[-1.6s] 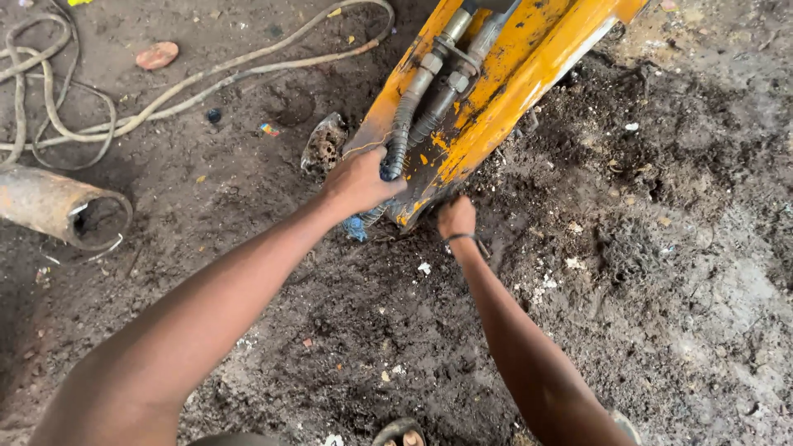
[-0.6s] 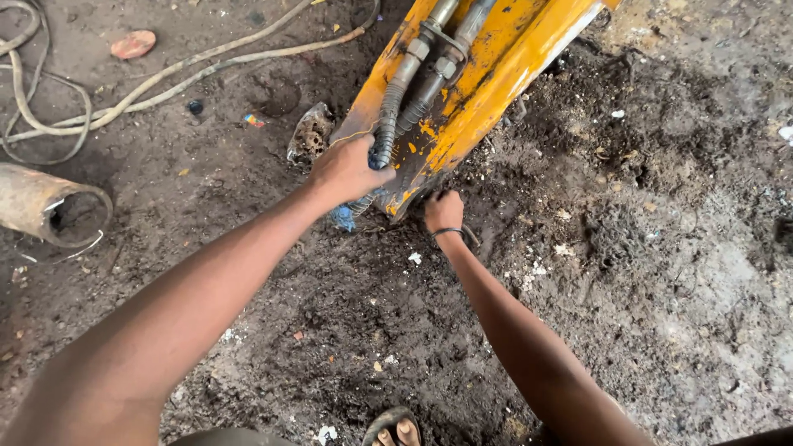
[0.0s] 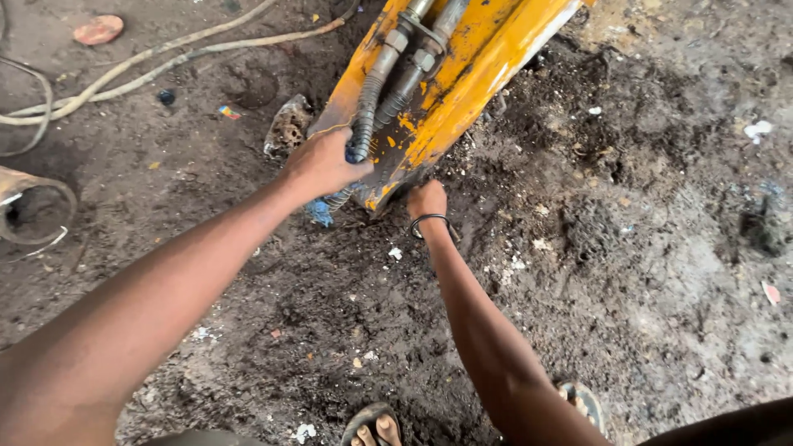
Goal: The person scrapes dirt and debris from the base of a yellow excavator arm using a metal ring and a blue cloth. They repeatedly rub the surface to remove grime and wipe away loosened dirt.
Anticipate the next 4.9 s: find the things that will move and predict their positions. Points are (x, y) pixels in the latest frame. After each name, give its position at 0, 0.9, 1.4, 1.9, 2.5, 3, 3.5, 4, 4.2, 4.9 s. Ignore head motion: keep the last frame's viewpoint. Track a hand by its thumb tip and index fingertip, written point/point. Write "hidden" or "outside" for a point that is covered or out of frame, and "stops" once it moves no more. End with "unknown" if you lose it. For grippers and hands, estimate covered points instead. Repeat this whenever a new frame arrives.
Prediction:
metal ring: hidden hidden (414, 201) (403, 224) (406, 216) (402, 225) (403, 217) (414, 201) (407, 206) (407, 207)
right hand: (414, 188)/(421, 193) (405, 192)/(410, 198) (416, 191)/(419, 195) (403, 222)/(399, 216) (412, 217)/(406, 209) (409, 219)/(401, 217) (418, 214)/(418, 209) (421, 208)/(418, 200) (416, 202)/(409, 198) (414, 202)/(409, 196)

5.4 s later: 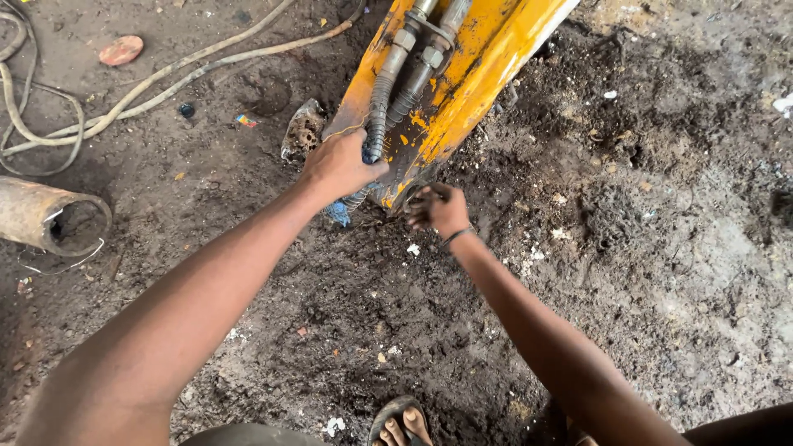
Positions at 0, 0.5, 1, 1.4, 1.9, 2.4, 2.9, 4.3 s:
metal ring: (419, 199) (443, 192) (447, 210) (439, 191) (438, 199) (436, 180) (391, 225) (447, 206)
right hand: (427, 190)/(417, 192) (444, 203)/(441, 199) (446, 208)/(439, 204) (451, 203)/(427, 192) (447, 194)/(442, 191) (439, 175)/(444, 181) (400, 223)/(398, 222) (452, 182)/(446, 184)

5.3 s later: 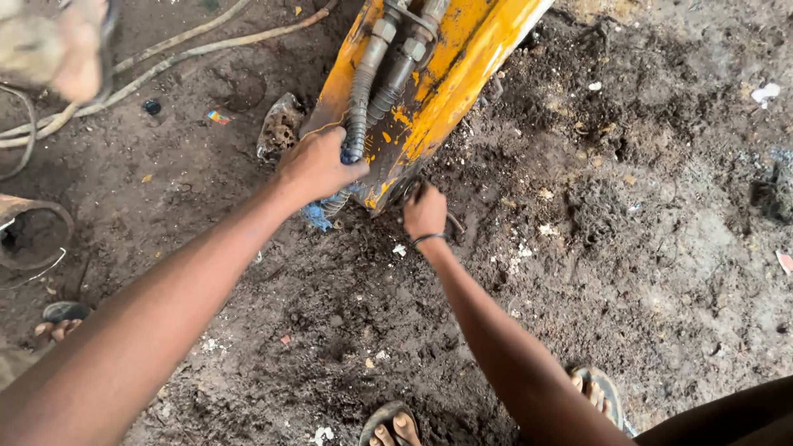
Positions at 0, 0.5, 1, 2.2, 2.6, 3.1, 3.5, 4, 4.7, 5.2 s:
metal ring: (414, 193) (407, 218) (403, 193) (402, 220) (403, 209) (395, 222) (396, 203) (373, 208) (380, 210) (382, 216)
frayed blue cloth: (317, 216) (315, 215) (315, 212) (314, 211) (313, 211) (311, 216) (312, 213) (314, 210) (327, 204) (327, 189)
right hand: (417, 186)/(417, 195) (419, 208)/(414, 211) (415, 200)/(412, 192) (415, 222)/(408, 217) (418, 211)/(416, 205) (410, 219)/(408, 215) (410, 205)/(402, 202) (389, 217)/(386, 209) stops

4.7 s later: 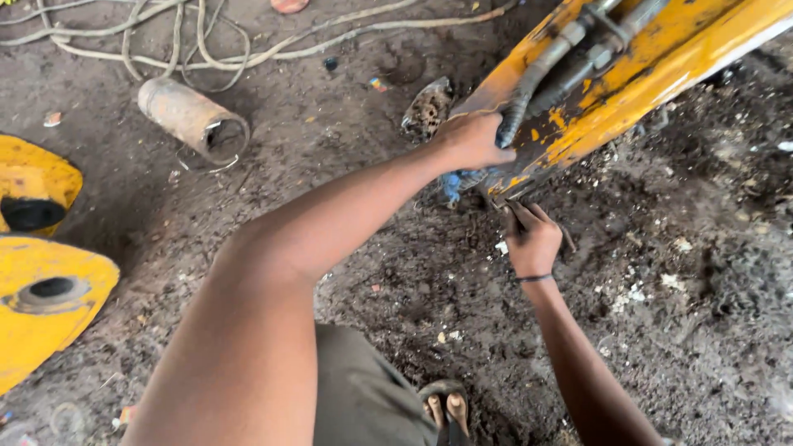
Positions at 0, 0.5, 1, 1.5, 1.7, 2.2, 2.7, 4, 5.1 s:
metal ring: (501, 207) (499, 214) (495, 203) (491, 204) (497, 208) (487, 209) (498, 202) (501, 190) hidden
frayed blue cloth: (452, 186) (455, 173) (461, 171) (449, 188) (453, 187) (449, 186) (454, 181) (462, 181) (465, 173)
left hand: (510, 157)/(489, 136) (505, 159)/(477, 148) (506, 143)/(483, 141) (497, 153)/(483, 143) (496, 155)/(482, 147) (499, 162)/(482, 146) (497, 157)/(486, 142) (506, 159)/(495, 144) (505, 149)/(494, 139)
right hand: (509, 211)/(509, 202) (505, 217)/(502, 206) (500, 204)/(499, 194) (498, 206)/(499, 198) (500, 211)/(500, 205) (497, 211)/(499, 208) (503, 207)/(504, 206) (513, 193)/(521, 190) (506, 188)/(513, 180)

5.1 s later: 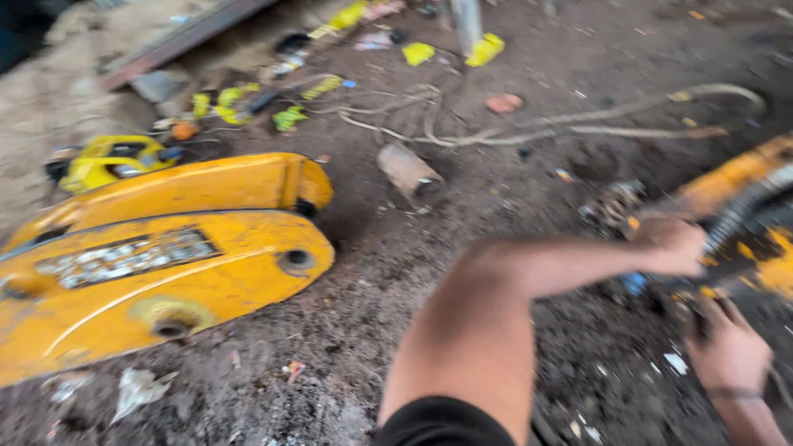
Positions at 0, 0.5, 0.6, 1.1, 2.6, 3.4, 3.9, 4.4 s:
metal ring: hidden (686, 309) (695, 311) (707, 318) (635, 327) stops
frayed blue cloth: (634, 284) (638, 285) (640, 287) (637, 283) (654, 270) (627, 253) (624, 250) (618, 251)
left hand: (692, 272)/(680, 260) (709, 275)/(695, 250) (709, 275)/(695, 250) (706, 273)/(687, 247) (644, 222)/(675, 192) (619, 179)/(644, 156) (612, 136)/(622, 127) (581, 122)/(586, 116)
right hand: (685, 313)/(697, 307) (696, 314)/(704, 313) (704, 316)/(710, 314) (705, 318)/(715, 316) (666, 302)/(656, 324) (645, 303)/(631, 325) (645, 315)/(630, 342) (674, 325)/(661, 345)

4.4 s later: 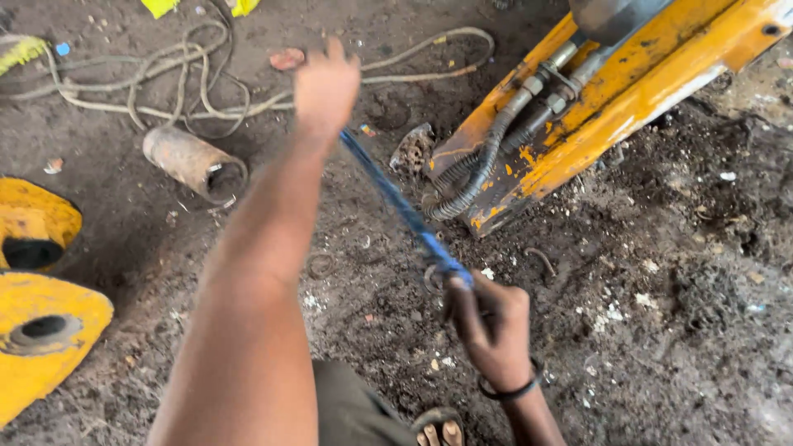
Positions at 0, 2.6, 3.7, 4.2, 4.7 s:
frayed blue cloth: (403, 208) (239, 308) (488, 247) (453, 249) (455, 255)
left hand: (339, 75)/(342, 67) (166, 178)/(160, 167) (491, 269)/(481, 253) (466, 238)/(457, 250) (454, 241)/(451, 240)

